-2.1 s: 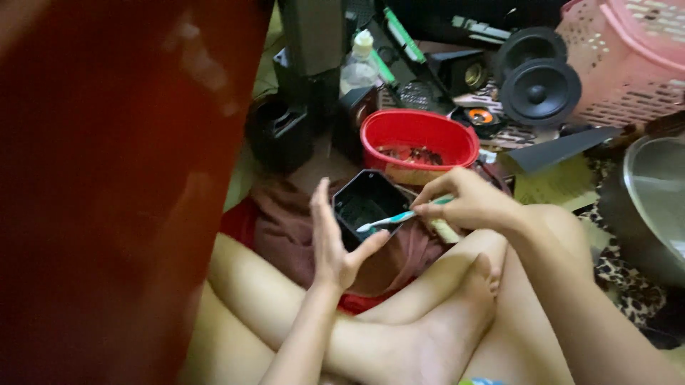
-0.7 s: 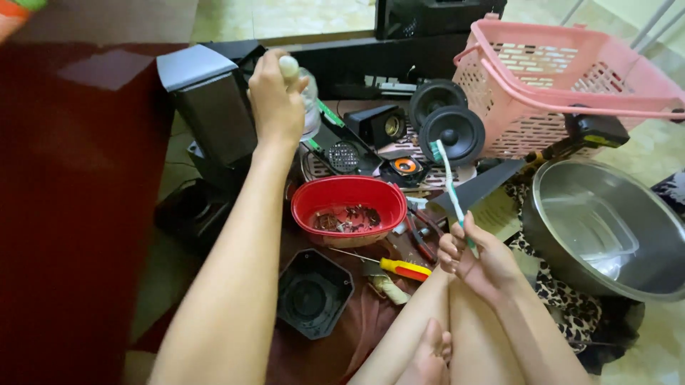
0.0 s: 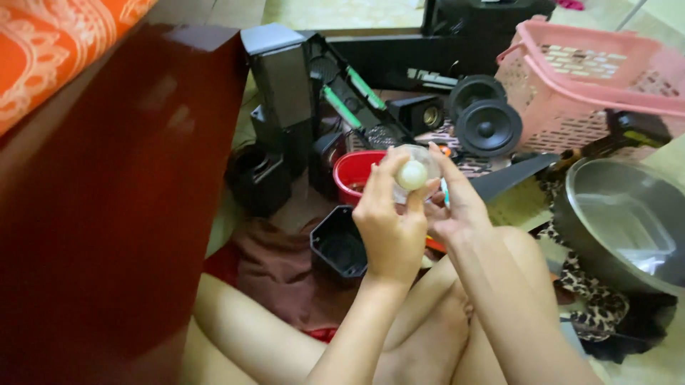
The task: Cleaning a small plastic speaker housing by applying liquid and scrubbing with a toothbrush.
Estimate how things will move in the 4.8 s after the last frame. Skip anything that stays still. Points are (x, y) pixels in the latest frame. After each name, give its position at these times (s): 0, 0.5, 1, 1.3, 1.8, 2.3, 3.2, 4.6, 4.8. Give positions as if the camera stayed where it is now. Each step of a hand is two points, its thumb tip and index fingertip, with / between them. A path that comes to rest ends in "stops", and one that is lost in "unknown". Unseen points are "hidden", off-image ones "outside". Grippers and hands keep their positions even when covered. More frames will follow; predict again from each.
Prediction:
white and teal toothbrush: (445, 192) (446, 171) (439, 154) (440, 138) (414, 207) (344, 149) (412, 145) (403, 196) (389, 204)
clear plastic bottle with white cap: (413, 174) (398, 185) (388, 174) (387, 157) (369, 150) (318, 170) (276, 199) (280, 179) (280, 179)
left hand: (443, 181)/(409, 156) (370, 293)/(292, 210) (358, 292)/(294, 229) (359, 293)/(294, 230) (324, 257)/(282, 226) (313, 226)/(269, 174) (303, 235)/(269, 209) (290, 218)/(261, 212) (252, 221)/(261, 240)
right hand: (436, 140)/(431, 171) (398, 168)/(420, 177) (385, 160)/(420, 170) (383, 142)/(422, 150) (376, 126)/(395, 143) (326, 133)/(325, 139) (432, 144)/(451, 173) (416, 217)/(399, 221) (412, 216)/(408, 226)

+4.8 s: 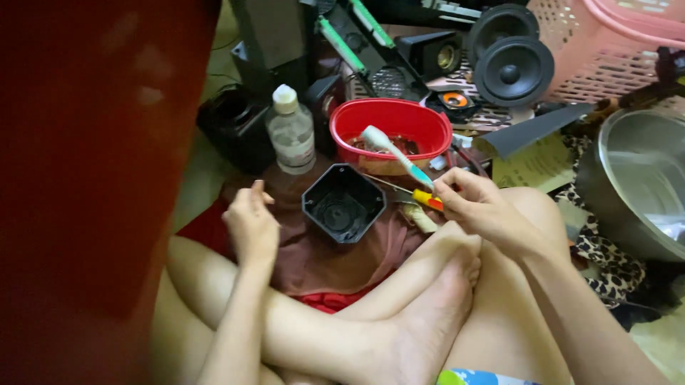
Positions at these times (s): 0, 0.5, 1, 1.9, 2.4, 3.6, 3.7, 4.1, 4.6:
black plastic speaker housing: (344, 203) (344, 203) (344, 203) (340, 218) (340, 222) (343, 169) (347, 165) (349, 180) (347, 190)
white and teal toothbrush: (411, 168) (363, 201) (361, 209) (361, 210) (364, 211) (400, 215) (403, 214) (387, 221) (379, 223)
brown cloth: (319, 255) (319, 255) (320, 259) (355, 282) stops
left hand: (255, 184)/(267, 205) (274, 204)/(211, 197) (261, 190)/(254, 202) (370, 267)/(307, 198) (344, 255)/(308, 198) (326, 222)/(381, 180) (324, 217)/(381, 171) (330, 220)/(382, 178) (339, 224)/(377, 185)
right hand: (438, 183)/(432, 195) (383, 203)/(379, 200) (373, 212)/(369, 211) (370, 214)/(368, 220) (379, 210)/(380, 215) (408, 225)/(397, 208) (410, 221)/(402, 206) (401, 234)/(392, 219) (391, 236)/(381, 223)

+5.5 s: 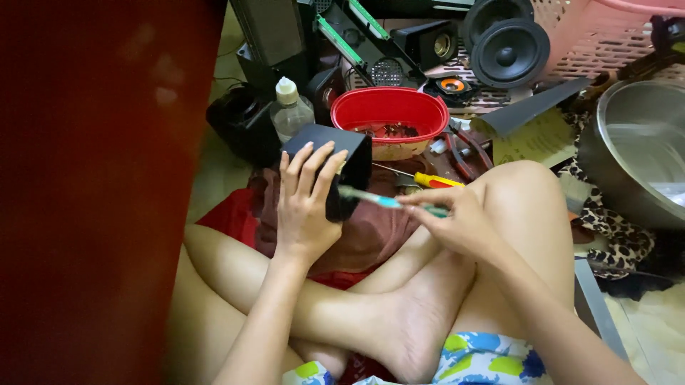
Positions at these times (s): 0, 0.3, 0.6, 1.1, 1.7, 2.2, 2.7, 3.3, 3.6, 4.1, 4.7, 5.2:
black plastic speaker housing: (332, 168) (325, 166) (336, 173) (340, 178) (329, 180) (331, 179) (354, 197) (340, 202) (339, 198) (346, 208) (350, 212) (356, 208)
white and teal toothbrush: (392, 203) (401, 200) (393, 197) (403, 197) (387, 195) (392, 195) (385, 209) (401, 208) (386, 225) (388, 218) (385, 198) (386, 199)
left hand: (330, 204)/(347, 151) (325, 201)/(340, 148) (340, 212)/(350, 152) (340, 216)/(351, 154) (330, 221)/(338, 152) (332, 222)/(342, 149) (343, 236)/(364, 161) (334, 237)/(344, 167) (338, 236)/(342, 164) (359, 247)/(341, 176) (364, 250)/(336, 183) (369, 244)/(340, 182)
right hand: (412, 214)/(401, 201) (421, 209)/(411, 200) (411, 210)/(399, 198) (424, 206)/(415, 202) (410, 206)/(397, 202) (416, 205)/(401, 203) (404, 217)/(390, 215) (421, 213)/(410, 207) (406, 231)/(398, 224) (390, 225)/(387, 211) (399, 183)/(401, 184) (396, 187)/(399, 188)

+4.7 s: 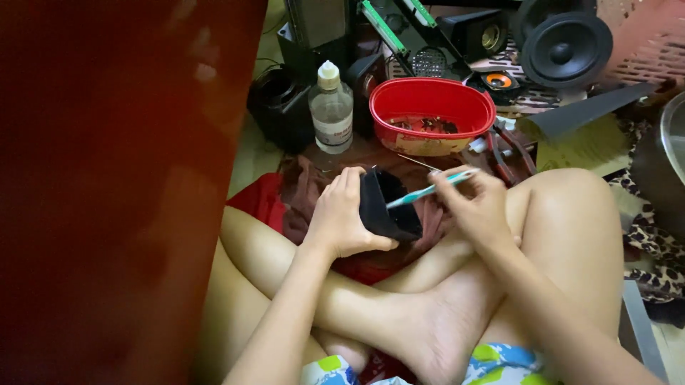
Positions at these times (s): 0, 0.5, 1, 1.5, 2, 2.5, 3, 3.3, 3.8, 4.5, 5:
black plastic speaker housing: (380, 206) (385, 203) (386, 202) (388, 202) (386, 202) (392, 188) (416, 147) (425, 134) (429, 134) (382, 203) (377, 217)
white and teal toothbrush: (417, 195) (419, 195) (422, 199) (427, 198) (434, 201) (431, 170) (438, 108) (449, 96) (453, 97) (401, 172) (401, 189)
left hand: (392, 247)/(368, 176) (397, 240)/(371, 175) (399, 238)/(370, 175) (400, 238)/(370, 175) (402, 236)/(368, 174) (406, 227)/(364, 164) (432, 175)/(387, 117) (442, 165)/(395, 105) (444, 165)/(402, 104) (402, 243)/(353, 172) (396, 249)/(348, 190)
right hand: (433, 180)/(436, 181) (430, 184)/(433, 185) (432, 182)/(436, 184) (441, 175)/(441, 184) (450, 174)/(449, 186) (460, 169)/(466, 158) outside outside outside (454, 127)/(446, 125) (390, 157)/(399, 165)

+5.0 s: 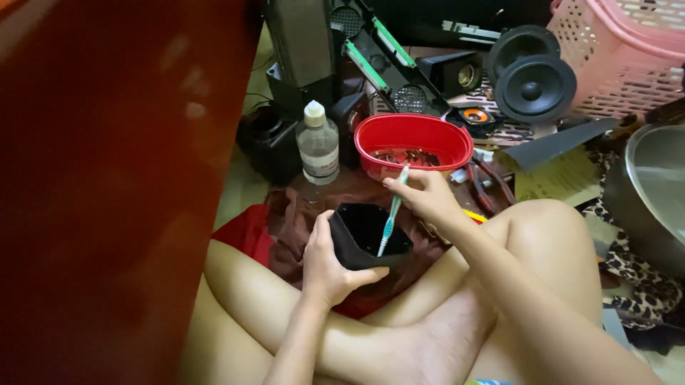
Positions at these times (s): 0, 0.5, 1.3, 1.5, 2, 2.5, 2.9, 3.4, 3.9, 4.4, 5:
white and teal toothbrush: (393, 214) (383, 208) (362, 202) (371, 177) (371, 178) (369, 181) (353, 208) (348, 203) (346, 202) (355, 187) (346, 202)
left hand: (389, 274)/(342, 215) (388, 258)/(345, 212) (384, 259)/(338, 214) stops
right hand: (382, 184)/(390, 191) (383, 184)/(384, 186) (358, 173)/(365, 174) (370, 147)/(378, 152) (369, 153)/(379, 155) (367, 152)/(377, 156) (352, 181)/(355, 182) (352, 170)/(352, 189) (352, 170)/(351, 186) (357, 154)/(357, 173) (350, 169)/(351, 185)

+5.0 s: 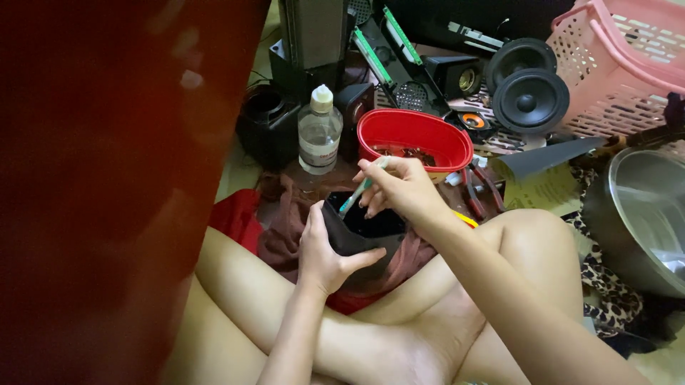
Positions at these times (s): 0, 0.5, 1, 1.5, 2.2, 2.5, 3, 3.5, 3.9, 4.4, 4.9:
black plastic speaker housing: (364, 234) (363, 235) (361, 235) (361, 235) (360, 235) (360, 235) (358, 235) (368, 234) (393, 211) (383, 210) (381, 226)
white and teal toothbrush: (355, 195) (354, 194) (357, 204) (360, 204) (377, 180) (359, 202) (359, 203) (463, 157) (456, 181) (448, 175) (445, 176)
left hand: (389, 257)/(340, 208) (387, 256)/(341, 209) (386, 254)/(339, 208) (385, 251)/(338, 208) (386, 249)/(338, 208) (387, 250)/(339, 209) (385, 251)/(337, 209) (395, 228)/(348, 210) (345, 191)/(388, 194) (330, 195)/(373, 199) (333, 218)/(381, 225)
right hand: (364, 161)/(362, 178) (362, 156)/(358, 176) (361, 178)/(356, 199) (362, 167)/(357, 197) (397, 118)/(379, 150) (363, 155)/(357, 179) (366, 152)/(359, 174) (546, 142)/(512, 154) (528, 186)/(503, 187) (515, 183)/(492, 180) (514, 182)/(491, 178)

